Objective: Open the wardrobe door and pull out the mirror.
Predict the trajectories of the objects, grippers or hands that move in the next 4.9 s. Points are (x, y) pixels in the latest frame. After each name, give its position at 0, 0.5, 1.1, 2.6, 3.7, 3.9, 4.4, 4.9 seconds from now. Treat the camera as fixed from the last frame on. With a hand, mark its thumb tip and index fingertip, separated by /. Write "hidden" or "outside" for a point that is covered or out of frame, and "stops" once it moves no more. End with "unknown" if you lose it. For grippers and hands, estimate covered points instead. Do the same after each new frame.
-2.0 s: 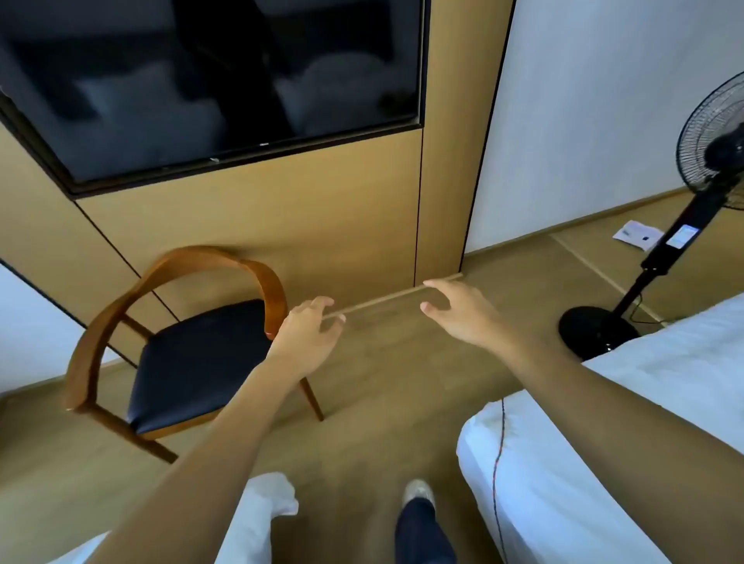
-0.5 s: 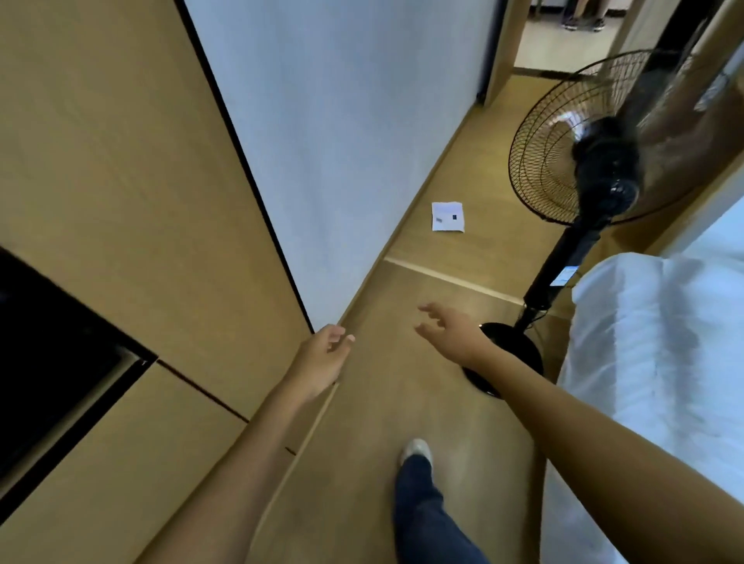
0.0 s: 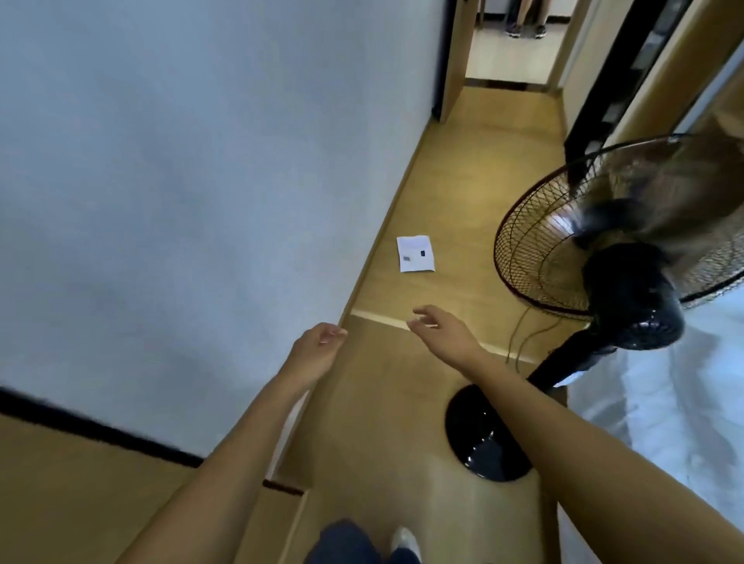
full-length framed mirror: hidden (708, 64) (708, 64) (708, 64) outside outside outside outside
left hand: (343, 329)/(343, 328) (374, 180)/(374, 187) (438, 112)/(437, 119) (655, 33)/(656, 39) outside outside outside outside
right hand: (407, 319)/(410, 312) (413, 183)/(419, 186) (463, 116)/(469, 124) (685, 23)/(698, 29) outside outside outside outside

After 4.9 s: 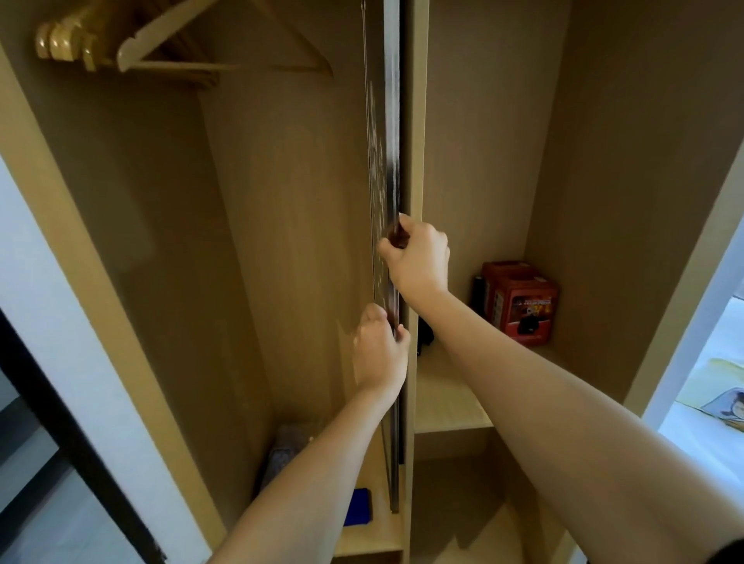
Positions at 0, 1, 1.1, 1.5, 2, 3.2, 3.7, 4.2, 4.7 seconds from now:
full-length framed mirror: (387, 221) (403, 249) (406, 254) (421, 274) (435, 284) (450, 247) (421, 231) (423, 234) (400, 238)
left hand: (401, 321)/(390, 319) (416, 366)/(398, 360) (418, 373)/(399, 367) (424, 399)/(403, 395) (434, 408)/(412, 404) (531, 356)/(521, 355) (532, 342)/(519, 326) (437, 295)/(435, 272) (382, 309)/(369, 255)
right hand: (389, 237)/(391, 243) (400, 266)/(402, 276) (401, 269)/(401, 275) (407, 288)/(414, 304) (415, 296)/(415, 293) (532, 272)/(532, 273) (533, 258)/(530, 254) (508, 267)/(522, 219) (436, 296)/(457, 235)

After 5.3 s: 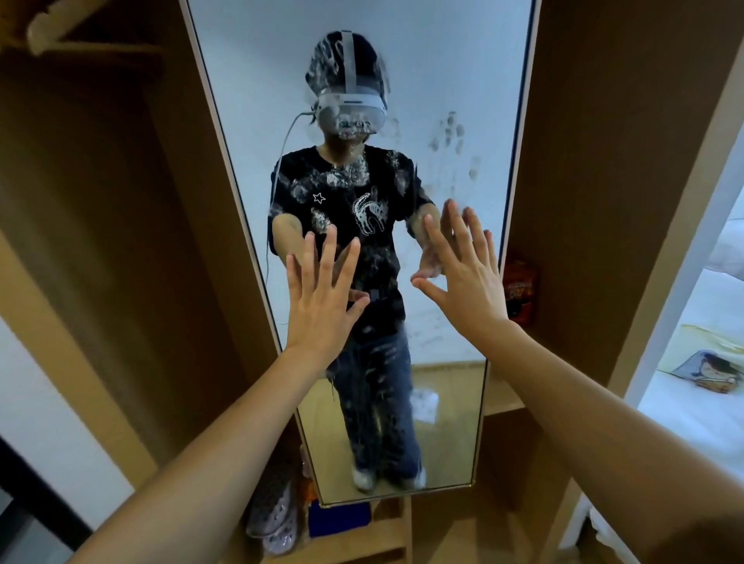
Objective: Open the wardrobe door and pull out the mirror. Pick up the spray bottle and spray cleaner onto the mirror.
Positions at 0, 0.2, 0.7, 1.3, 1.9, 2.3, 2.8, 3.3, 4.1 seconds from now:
left hand: (364, 295)/(349, 240) (361, 290)/(347, 236) (363, 287)/(346, 236) (350, 347)/(326, 313) (308, 497)/(281, 470) (246, 534)/(234, 510) (224, 520)/(223, 502) (262, 530)/(258, 513) (280, 515)/(276, 500)
right hand: (415, 277)/(432, 215) (412, 272)/(428, 212) (412, 272)/(427, 212) (390, 331)/(393, 278) (331, 478)/(322, 425) (270, 521)/(267, 473) (250, 498)/(268, 469) (286, 507)/(304, 483) (301, 478)/(308, 470)

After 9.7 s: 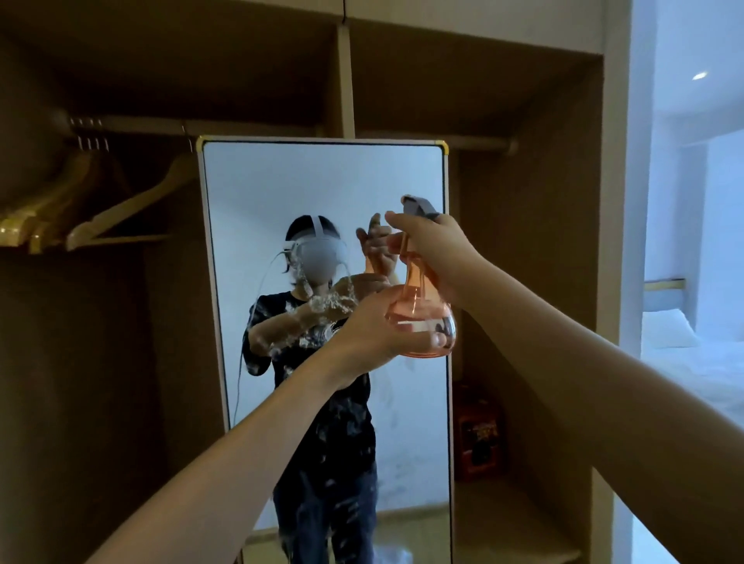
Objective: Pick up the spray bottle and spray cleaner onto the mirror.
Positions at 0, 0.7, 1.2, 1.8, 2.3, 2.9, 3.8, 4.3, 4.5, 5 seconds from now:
orange spray bottle: (420, 283) (430, 289) (385, 293) (339, 299) (305, 306) (264, 309) (273, 381) (299, 391) (315, 392) (342, 391)
left hand: (449, 336)/(444, 305) (458, 340)/(448, 312) (404, 349)/(407, 324) (364, 357)/(358, 317) (329, 363)/(324, 323) (289, 367)/(281, 330) (293, 444)/(289, 397) (319, 459)/(315, 407) (338, 456)/(334, 407) (362, 458)/(357, 410)
right hand: (387, 217)/(392, 230) (402, 223)/(404, 239) (356, 218)/(363, 246) (312, 230)/(314, 251) (276, 232)/(287, 255) (230, 228)/(232, 254) (232, 299)/(241, 323) (270, 310)/(271, 334) (288, 309)/(292, 335) (310, 311)/(313, 337)

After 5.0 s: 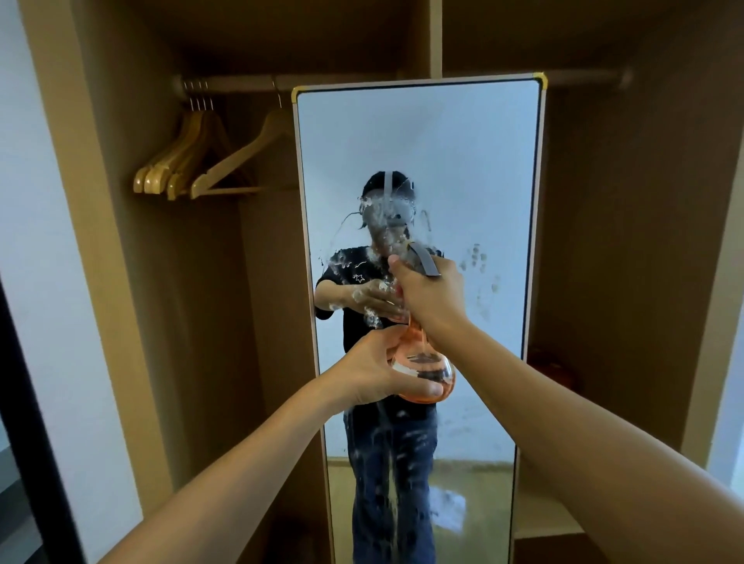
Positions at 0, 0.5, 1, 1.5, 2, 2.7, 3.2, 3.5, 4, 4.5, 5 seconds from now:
orange spray bottle: (421, 328) (461, 329) (500, 332) (533, 331) (540, 366) (519, 391) (477, 393) (453, 392) (426, 395) (391, 400) (371, 412)
left hand: (439, 387)/(434, 347) (481, 389)/(475, 350) (524, 392)/(513, 353) (560, 393)/(543, 349) (564, 427)/(548, 383) (547, 455)/(531, 411) (496, 455)/(485, 411) (474, 454)/(463, 407) (447, 457)/(438, 407) (410, 462)/(402, 412) (393, 474)/(384, 425)
right hand: (393, 253)/(395, 277) (431, 254)/(437, 279) (475, 262)/(478, 280) (507, 254)/(511, 276) (516, 295)/(515, 312) (491, 321)/(498, 345) (450, 321)/(461, 349) (428, 325)/(431, 345) (401, 325)/(404, 344) (365, 331)/(369, 351) (346, 342)/(350, 353)

